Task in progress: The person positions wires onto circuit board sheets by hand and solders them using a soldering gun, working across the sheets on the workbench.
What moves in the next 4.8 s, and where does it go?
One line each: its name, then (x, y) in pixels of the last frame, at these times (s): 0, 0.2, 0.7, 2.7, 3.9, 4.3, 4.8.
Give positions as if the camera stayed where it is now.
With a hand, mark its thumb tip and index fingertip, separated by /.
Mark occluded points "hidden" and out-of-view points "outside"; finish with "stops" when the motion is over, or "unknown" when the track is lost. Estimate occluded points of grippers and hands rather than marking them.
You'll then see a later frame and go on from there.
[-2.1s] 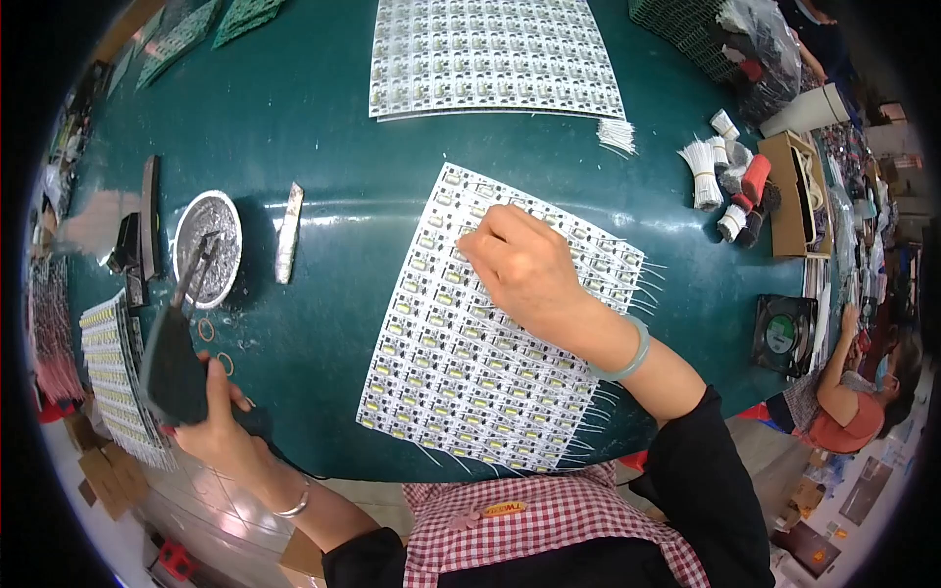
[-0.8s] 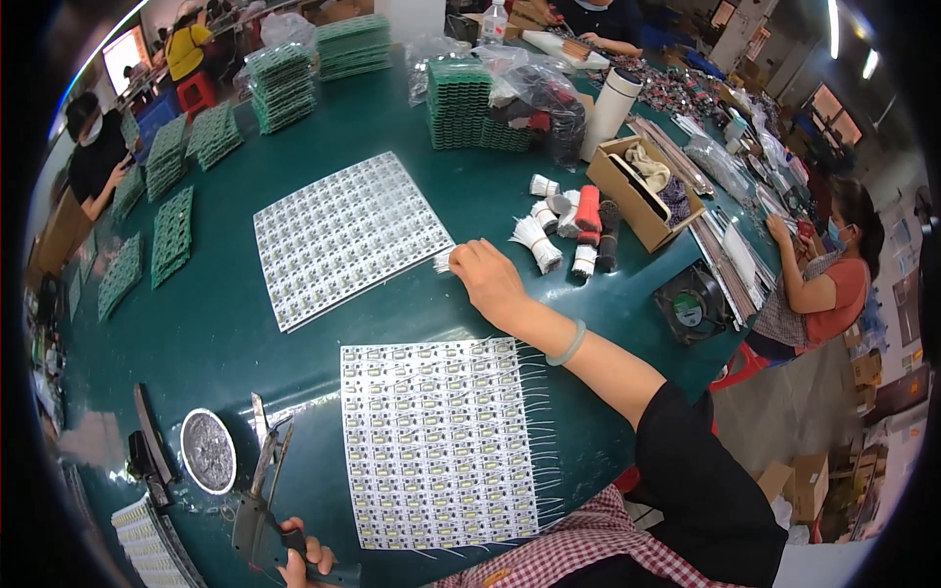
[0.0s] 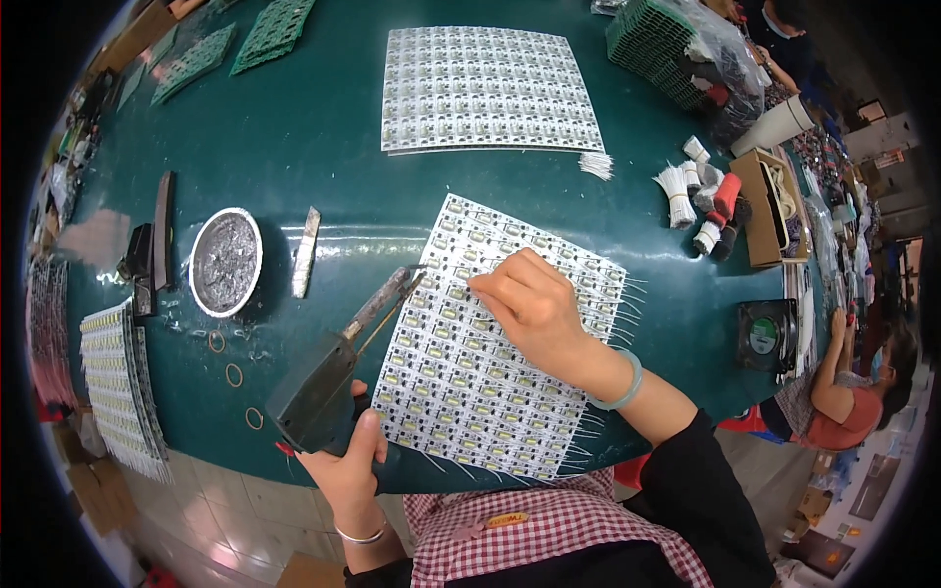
dark green soldering gun: (326, 379) (353, 378) (376, 373) (347, 386) (355, 393) (369, 390) (366, 395)
left hand: (369, 413)/(334, 377) (392, 410)/(366, 386) (403, 397)/(386, 386) (378, 405)/(351, 390) (385, 420)/(357, 394) (397, 415)/(375, 395) (395, 419)/(378, 406)

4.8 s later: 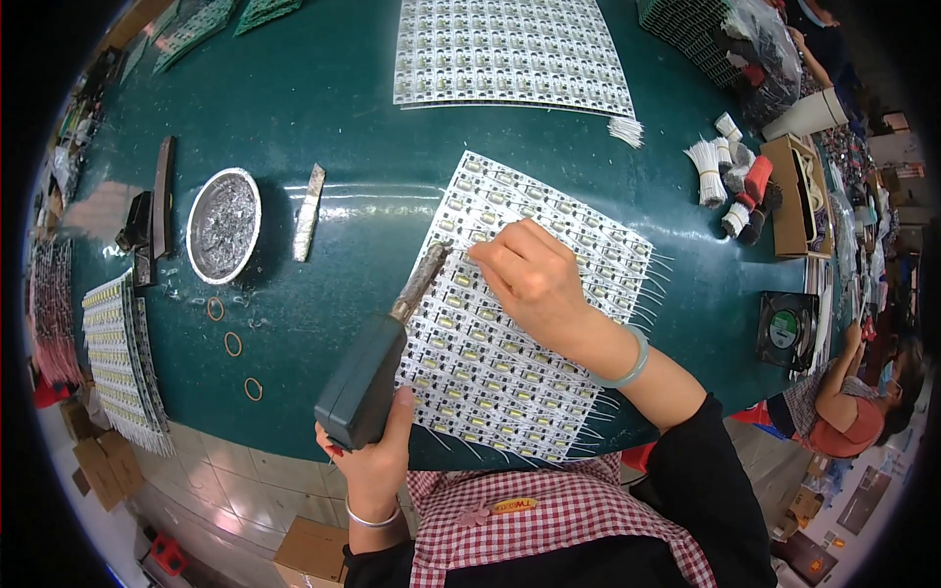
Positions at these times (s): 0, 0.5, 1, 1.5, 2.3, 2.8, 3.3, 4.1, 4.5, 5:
dark green soldering gun: (369, 366) (355, 369) (367, 370) (374, 366) (365, 372) (372, 368) (369, 367) (258, 386) (332, 389) (362, 382)
small bunch of short white wires: (465, 250) (481, 259) (459, 263) (457, 261) (456, 262) (455, 261) (454, 261) (471, 265) (458, 279) (456, 266)
left hand: (399, 392)/(382, 378) (384, 394)/(360, 371) (392, 395)/(370, 372) (401, 395)/(383, 379) (399, 397)/(382, 387) (399, 396)/(379, 377) (397, 393)/(376, 381) (308, 403)/(265, 376) (379, 413)/(347, 384) (390, 407)/(362, 384)
right hand: (484, 260)/(479, 254) (507, 272)/(497, 265) (477, 273)/(474, 269) (479, 271)/(472, 267) (479, 273)/(472, 266) (478, 272)/(471, 265) (476, 271)/(470, 266) (498, 283)/(485, 272) (492, 288)/(479, 282) (473, 275)/(473, 271)

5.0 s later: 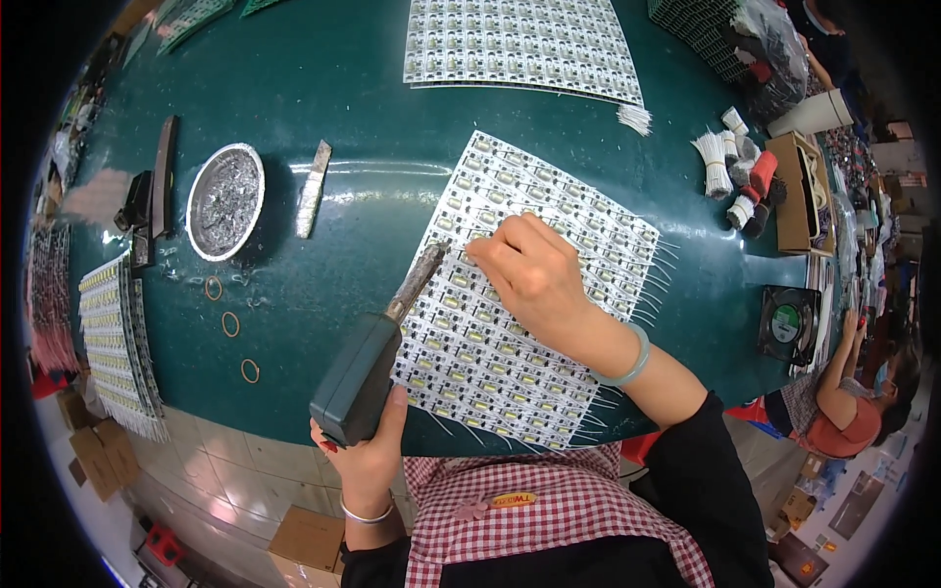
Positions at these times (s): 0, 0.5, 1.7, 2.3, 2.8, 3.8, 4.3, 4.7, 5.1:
dark green soldering gun: (363, 365) (373, 363) (346, 370) (367, 369) (371, 368) (219, 353) (217, 356) (224, 376) (238, 393)
left hand: (390, 390)/(363, 366) (401, 390)/(386, 377) (377, 394)/(348, 368) (390, 394)/(367, 372) (399, 397)/(384, 383) (261, 364)/(235, 348) (263, 381)/(232, 362) (271, 390)/(240, 370) (288, 406)/(247, 380)
right hand: (478, 257)/(479, 252) (481, 256)/(479, 251) (498, 273)/(485, 262) (474, 268)/(476, 266) (482, 276)/(478, 271) (530, 237)/(532, 237) (623, 140)/(628, 133) (630, 134)/(630, 133) (627, 149)/(631, 143)

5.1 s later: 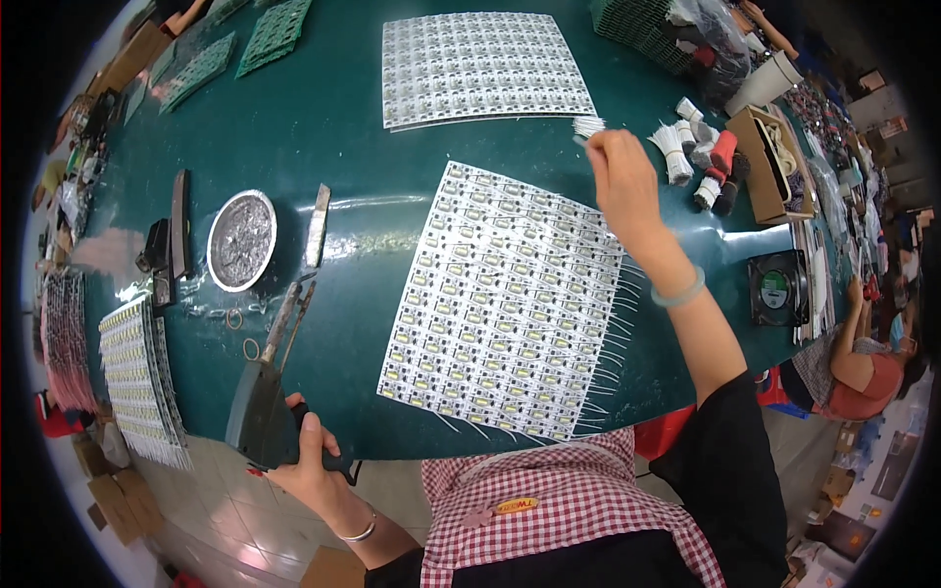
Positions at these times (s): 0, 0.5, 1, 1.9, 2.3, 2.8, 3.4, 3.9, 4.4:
dark green soldering gun: (262, 404) (365, 417) (395, 415) (389, 423) (381, 425) (393, 424) stops
small bunch of short white wires: (582, 141) (470, 308) (470, 311) (472, 310) (487, 315) (469, 322) stops
left hand: (308, 415)/(270, 393) (404, 436)/(381, 412) (419, 435)/(399, 416) (414, 439)/(397, 426) (410, 442)/(389, 422) (417, 445)/(396, 422) (417, 443)/(399, 422) (419, 442)/(400, 424) (427, 440)/(412, 430)
right hand: (591, 155)/(593, 148) (486, 314)/(489, 312) (501, 315)/(488, 312) (502, 316)/(487, 311) (511, 327)/(504, 322) (488, 336)/(483, 331) (491, 334)/(484, 325) (492, 342)/(483, 327) (492, 344)/(483, 330)

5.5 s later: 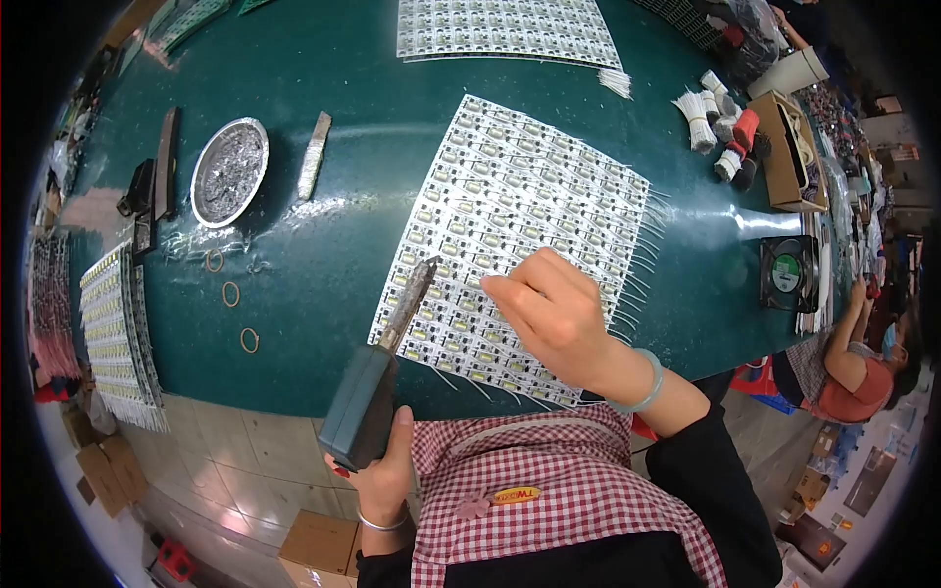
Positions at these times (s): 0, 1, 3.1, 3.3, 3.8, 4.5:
dark green soldering gun: (365, 391) (386, 395) (385, 398) (383, 397) (377, 402) (370, 404)
left hand: (393, 410)/(369, 388) (416, 413)/(400, 405) (414, 419)/(396, 410) (411, 419)/(394, 410) (403, 419)/(384, 402) (400, 421)/(384, 410)
right hand: (507, 297)/(498, 284) (492, 285)/(485, 280) (479, 298)/(477, 292) (479, 297)/(477, 291) (478, 297)/(477, 292) (490, 302)/(478, 295)

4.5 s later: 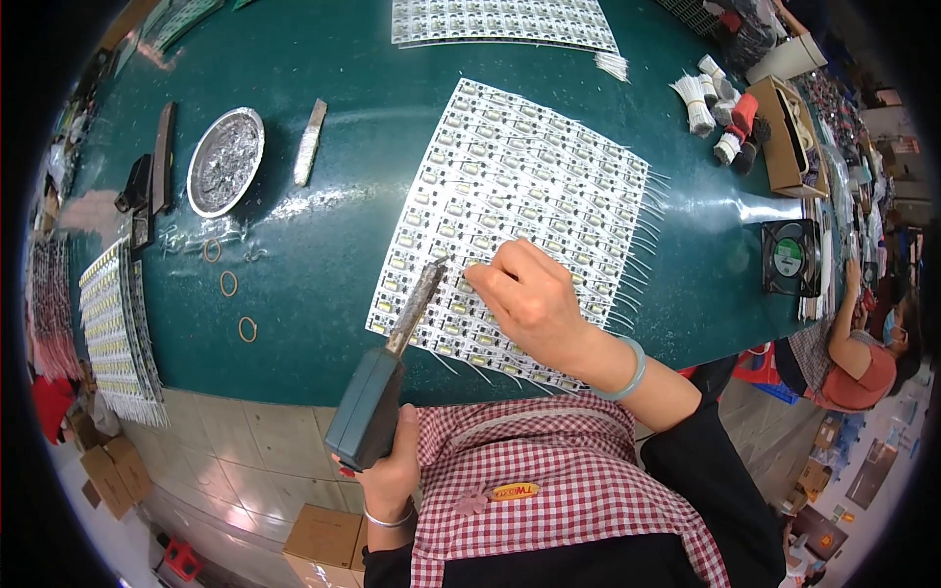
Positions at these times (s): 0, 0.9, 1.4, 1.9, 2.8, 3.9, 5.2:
dark green soldering gun: (370, 391) (251, 384) (370, 401) (379, 400) (361, 410) (369, 409) (319, 371)
small bunch of short white wires: (462, 270) (472, 287) (460, 278) (460, 277) (465, 296) (457, 290) hidden
left hand: (401, 408)/(384, 396) (302, 389)/(259, 366) (402, 420)/(378, 397) (408, 414)/(389, 398) (397, 426)/(368, 400) (401, 423)/(383, 407) (353, 393)/(348, 384)
right hand: (491, 285)/(478, 277) (490, 294)/(491, 287) (476, 288)/(480, 283) (475, 288)/(480, 282) (483, 305)/(486, 302) (469, 297)/(471, 296) (602, 77)/(605, 71)

